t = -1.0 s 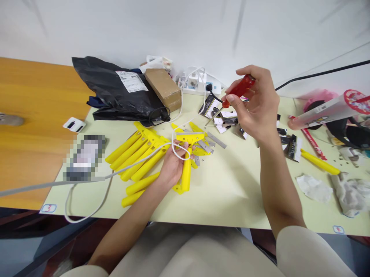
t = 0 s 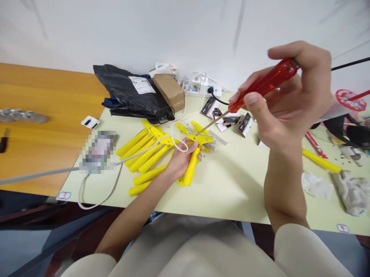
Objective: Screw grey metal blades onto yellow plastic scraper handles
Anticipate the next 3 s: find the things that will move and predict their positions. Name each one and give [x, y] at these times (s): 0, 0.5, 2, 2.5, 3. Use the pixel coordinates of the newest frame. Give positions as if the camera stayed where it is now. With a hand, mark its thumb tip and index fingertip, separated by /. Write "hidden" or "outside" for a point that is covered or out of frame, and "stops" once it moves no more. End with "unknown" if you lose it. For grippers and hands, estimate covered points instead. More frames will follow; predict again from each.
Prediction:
red-handled screwdriver: [243, 102] [232, 109] hidden [226, 114] [226, 117]
right hand: [248, 103]/[273, 56] [228, 116]/[248, 70] unknown

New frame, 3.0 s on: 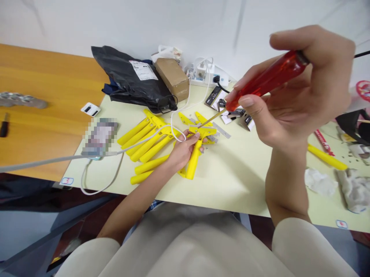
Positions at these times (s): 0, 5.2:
red-handled screwdriver: [240, 99] [228, 108]
right hand: [237, 111]/[275, 43] [214, 125]/[233, 70]

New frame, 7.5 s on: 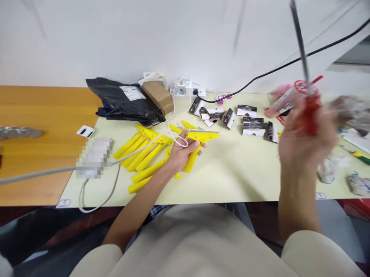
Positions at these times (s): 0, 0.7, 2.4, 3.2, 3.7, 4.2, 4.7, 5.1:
red-handled screwdriver: [309, 88] [228, 115] [230, 51] [232, 48] [235, 48] [246, 49] [253, 50] [268, 127]
yellow scraper with blade: [195, 150] [224, 104] [198, 96] [193, 100] [203, 88] [202, 83] [204, 89] [244, 152]
black and white cardboard sleeve: [229, 118] hidden [213, 106] [188, 81] [192, 67] [199, 60] [205, 60] [235, 132]
left hand: [203, 143]/[192, 136] [224, 87]/[211, 86] [202, 92]/[198, 88] [181, 85]/[178, 89] [174, 67]/[179, 68] [196, 85]/[185, 56] [200, 76]/[186, 59] [214, 116]/[211, 113]
right hand: [325, 104]/[328, 102] [222, 120]/[230, 114] [201, 93]/[217, 82] [217, 67]/[210, 86] [195, 82]/[213, 86] [198, 77]/[210, 80] [202, 74]/[221, 83] [237, 132]/[252, 135]

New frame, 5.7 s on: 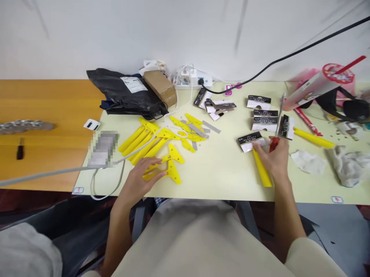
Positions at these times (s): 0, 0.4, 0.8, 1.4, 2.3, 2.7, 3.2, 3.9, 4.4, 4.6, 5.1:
red-handled screwdriver: [277, 131] [240, 117] [208, 121] [211, 119] [240, 112] [228, 113] [232, 117] [307, 94] [254, 84] [247, 87] [228, 99]
yellow scraper handle: [162, 173] [161, 169] [159, 169] [184, 155] [186, 140] [192, 149] [200, 154] [249, 139] [227, 130] [218, 131] [205, 143]
grey metal blade: hidden hidden hidden hidden [211, 129] [200, 127] [205, 132] [254, 112] [226, 106] [220, 106] [206, 120]
yellow plastic clamp plate: hidden hidden hidden hidden hidden hidden hidden [199, 125] [196, 116] [205, 110] [203, 122]
left hand: [165, 172]/[162, 161] [167, 170]/[168, 163] [174, 170]/[174, 162] [192, 145]/[192, 140] [194, 122]/[189, 126] [207, 135]/[204, 137] [210, 133]/[207, 140] [201, 131]/[202, 126] [204, 113]/[199, 109] [205, 105]/[199, 105] [203, 120]/[194, 123]
right hand: [255, 143]/[269, 140] [222, 132]/[233, 135] [201, 138]/[207, 128] [207, 135]/[211, 133] [218, 127]/[230, 131] [207, 131]/[224, 132] [214, 137]/[228, 136] [262, 122]/[287, 119] [231, 113]/[249, 106] [222, 113]/[241, 109] [209, 127]/[224, 121]

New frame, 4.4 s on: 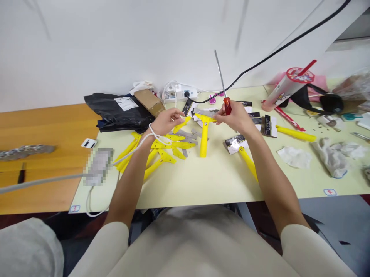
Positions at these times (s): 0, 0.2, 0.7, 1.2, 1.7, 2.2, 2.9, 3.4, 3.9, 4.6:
red-handled screwdriver: [224, 92] [220, 96] [204, 108] [190, 112] [183, 112] [184, 116] [186, 114] [183, 114] [183, 114] hidden
yellow scraper handle: [205, 135] [196, 136] [183, 148] [177, 154] [178, 152] [181, 154] [182, 154] [182, 155] [182, 155] [190, 151]
grey metal blade: [205, 113] [200, 114] [188, 128] hidden hidden hidden hidden hidden hidden hidden
yellow plastic clamp plate: [181, 125] [186, 119] [186, 130] [182, 135] [182, 133] [183, 134] [184, 133] [184, 133] [182, 136] [187, 132]
left hand: [188, 122]/[184, 119] [184, 115]/[181, 115] [185, 128]/[180, 132] [179, 129]/[175, 132] [180, 131]/[171, 128] [181, 130]/[176, 134] [178, 129]/[176, 134] [181, 130]/[179, 135] [180, 132]/[180, 133] [186, 131]/[189, 132]
right hand: [211, 119]/[225, 111] [203, 120]/[219, 115] [191, 134]/[205, 127] [189, 142]/[194, 131] [181, 137]/[188, 129] [185, 140]/[188, 130] [185, 137]/[192, 128] [182, 137]/[189, 129] [184, 132]/[189, 128] unknown

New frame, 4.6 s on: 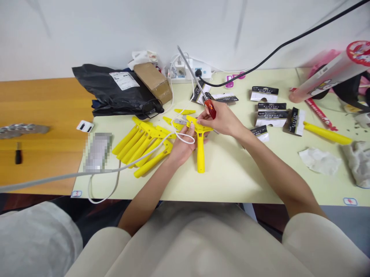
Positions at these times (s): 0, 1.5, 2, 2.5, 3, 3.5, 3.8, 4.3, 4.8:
red-handled screwdriver: hidden [198, 97] [204, 92] [207, 90] [193, 130] [197, 128] [195, 95] [193, 95] [201, 85]
yellow scraper handle: [201, 147] [193, 148] [193, 147] [190, 144] [175, 137] [180, 141] [185, 144] [187, 142] [189, 143]
yellow plastic clamp plate: [198, 124] [199, 126] [199, 126] [195, 123] [170, 114] [175, 118] [184, 122] [186, 121] [191, 122]
left hand: [198, 123]/[200, 124] [203, 128]/[201, 130] [203, 127]/[200, 131] [195, 124]/[194, 127] [170, 112]/[170, 119] [179, 118]/[176, 123] [188, 121]/[186, 127] [189, 121]/[187, 126] [191, 122]/[189, 128]

